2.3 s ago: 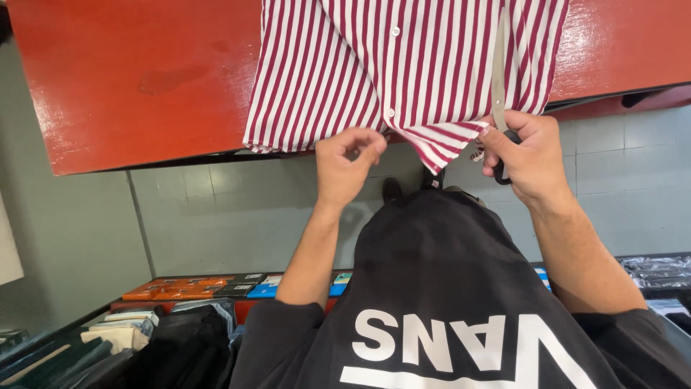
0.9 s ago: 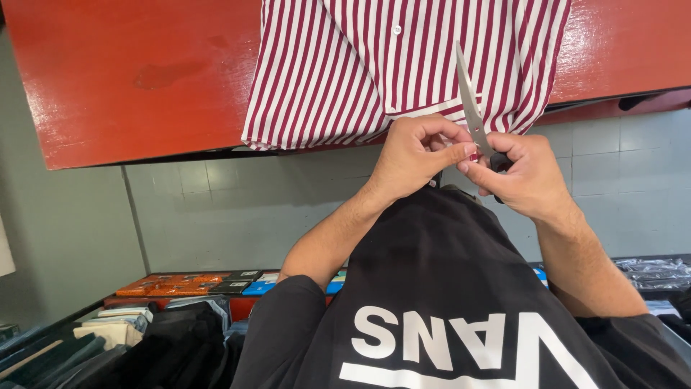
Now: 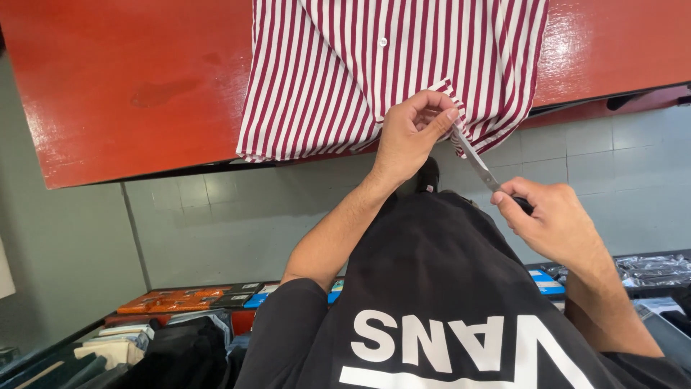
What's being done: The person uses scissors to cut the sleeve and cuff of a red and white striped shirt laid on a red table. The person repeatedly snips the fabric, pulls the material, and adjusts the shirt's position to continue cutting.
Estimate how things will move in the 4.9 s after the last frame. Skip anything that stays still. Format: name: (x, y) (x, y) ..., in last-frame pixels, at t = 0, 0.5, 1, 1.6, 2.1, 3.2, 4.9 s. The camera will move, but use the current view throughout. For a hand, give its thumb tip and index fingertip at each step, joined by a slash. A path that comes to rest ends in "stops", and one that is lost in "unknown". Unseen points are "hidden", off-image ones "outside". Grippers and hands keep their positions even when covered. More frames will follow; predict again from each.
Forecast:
black-handled scissors: (487, 175) (481, 161) (509, 104) (476, 109) (620, 23) (473, 82) hidden
left hand: (458, 112)/(455, 115) (458, 123)/(453, 130) (457, 130)/(454, 135) (444, 105)/(441, 109) unknown
right hand: (499, 196)/(502, 212) (491, 183)/(493, 190) (511, 123)/(502, 144) (455, 133)/(485, 154) (585, 43)/(597, 41) (476, 97)/(484, 64) unknown

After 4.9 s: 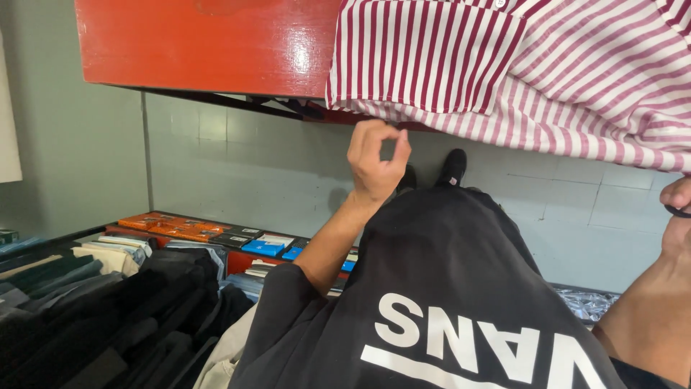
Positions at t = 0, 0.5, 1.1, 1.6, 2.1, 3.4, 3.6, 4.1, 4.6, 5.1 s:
black-handled scissors: hidden outside (659, 18) outside outside (630, 13) (640, 16) (615, 23) (599, 28) (603, 28)
red and white striped shirt: hidden (527, 57) outside outside outside outside stops
left hand: (401, 129)/(396, 139) (449, 86)/(442, 99) (566, 15)/(546, 38) outside (563, 25)/(556, 22) (545, 38)/(538, 62) (543, 37)/(536, 60) (540, 24)/(535, 51) (548, 26)/(540, 52) (538, 18)/(534, 45)

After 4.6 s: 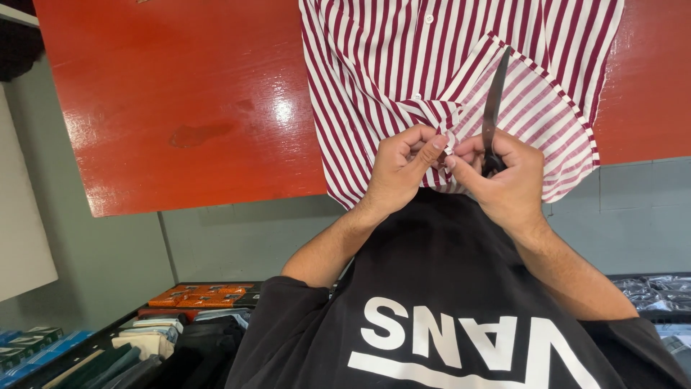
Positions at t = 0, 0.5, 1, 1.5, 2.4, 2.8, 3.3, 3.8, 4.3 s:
black-handled scissors: (489, 124) (495, 120) (496, 116) (507, 112) (495, 151) (502, 151) (478, 155) (468, 151) (526, 128)
left hand: (444, 135)/(448, 150) (435, 129)/(442, 144) (438, 129)/(443, 145) (435, 123)/(441, 138) (418, 119)/(420, 140) (419, 120)/(421, 139) (437, 127)/(439, 146) (429, 122)/(429, 144) (425, 122)/(430, 139)
right hand: (448, 156)/(460, 145) (456, 159)/(465, 149) (452, 152)/(460, 152) (463, 157)/(472, 147) (494, 160)/(512, 161) (499, 158)/(518, 155) (481, 164)/(490, 161) (471, 162)/(481, 168) (513, 153)/(502, 172)

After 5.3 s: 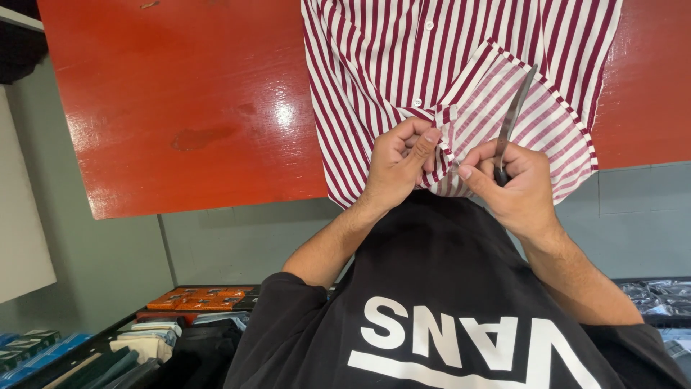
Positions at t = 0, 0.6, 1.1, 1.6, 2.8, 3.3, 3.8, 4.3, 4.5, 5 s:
black-handled scissors: (504, 136) (521, 129) (515, 127) (511, 122) (535, 112) (505, 134) (503, 145) (515, 130) (520, 131) (490, 166)
left hand: (434, 128)/(442, 142) (468, 174)/(463, 138) (440, 135)/(448, 132) (447, 150)/(451, 134) (447, 154)/(455, 127) (454, 157)/(462, 129) (446, 151)/(456, 131) (456, 160)/(461, 152) (469, 184)/(468, 179) (451, 163)/(450, 163)
right hand: (457, 166)/(464, 161) (469, 165)/(475, 161) (472, 153)/(482, 125) (467, 147)/(476, 134) (486, 129)/(497, 122) (457, 167)/(475, 145) (467, 153)/(472, 153) (471, 156)/(476, 160) (472, 159)/(477, 160) (459, 177)/(463, 169)

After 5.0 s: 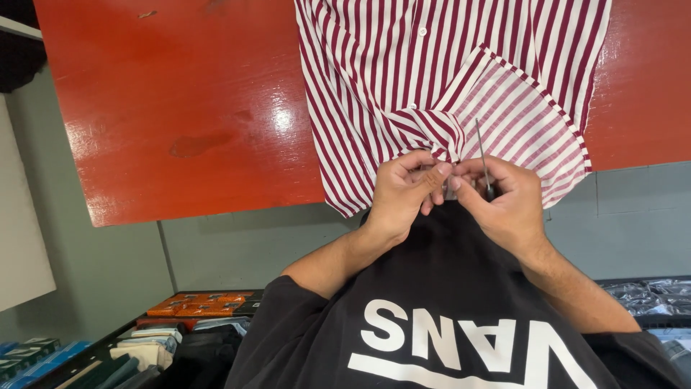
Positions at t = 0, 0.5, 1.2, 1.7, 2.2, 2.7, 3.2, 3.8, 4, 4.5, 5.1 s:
black-handled scissors: (485, 168) (492, 180) (485, 179) (484, 183) (559, 144) (532, 139) (521, 140) (483, 132) (474, 132) (482, 119) (484, 122)
left hand: (446, 165)/(445, 165) (440, 156)/(432, 158) (447, 168)/(437, 122) (449, 174)/(454, 160) (444, 175)/(447, 155) (359, 137)/(355, 131) (278, 128)/(268, 108) (419, 165)/(422, 162) (402, 142)/(410, 156) (419, 144)/(421, 159) (423, 140)/(427, 145)
right hand: (454, 179)/(458, 171) (509, 197)/(496, 172) (506, 197)/(490, 175) (495, 201)/(482, 178) (531, 171)/(528, 185) (506, 163)/(510, 153) (500, 165)/(504, 156) (469, 156)/(463, 150) (456, 158)/(464, 169) (442, 165)/(450, 143) (446, 149)/(450, 148)

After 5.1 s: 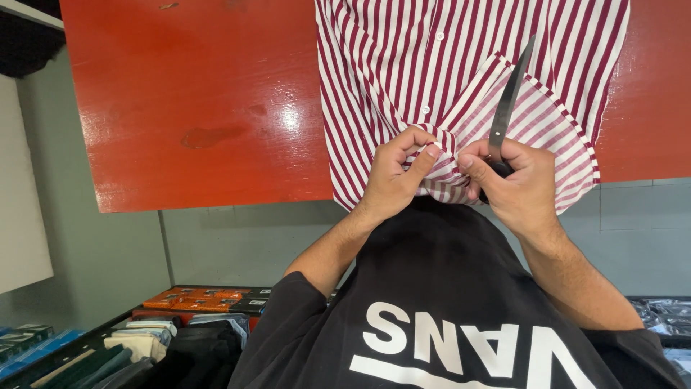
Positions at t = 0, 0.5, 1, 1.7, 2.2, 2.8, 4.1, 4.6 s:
black-handled scissors: (498, 130) (500, 131) (496, 134) (469, 184) (449, 188) (442, 187) (508, 136) (499, 149)
left hand: (438, 144)/(441, 150) (451, 160)/(461, 153) (458, 169)/(464, 161) (412, 138)/(413, 131) (401, 130)/(403, 129) (399, 129)/(400, 129) (351, 113)/(354, 112) (377, 148)/(377, 141)
right hand: (459, 155)/(462, 154) (462, 153)/(463, 157) (458, 156)/(463, 160) (474, 206)/(474, 210) (457, 208)/(463, 217) (451, 205)/(456, 213) (496, 146)/(495, 156) (490, 163)/(493, 177)

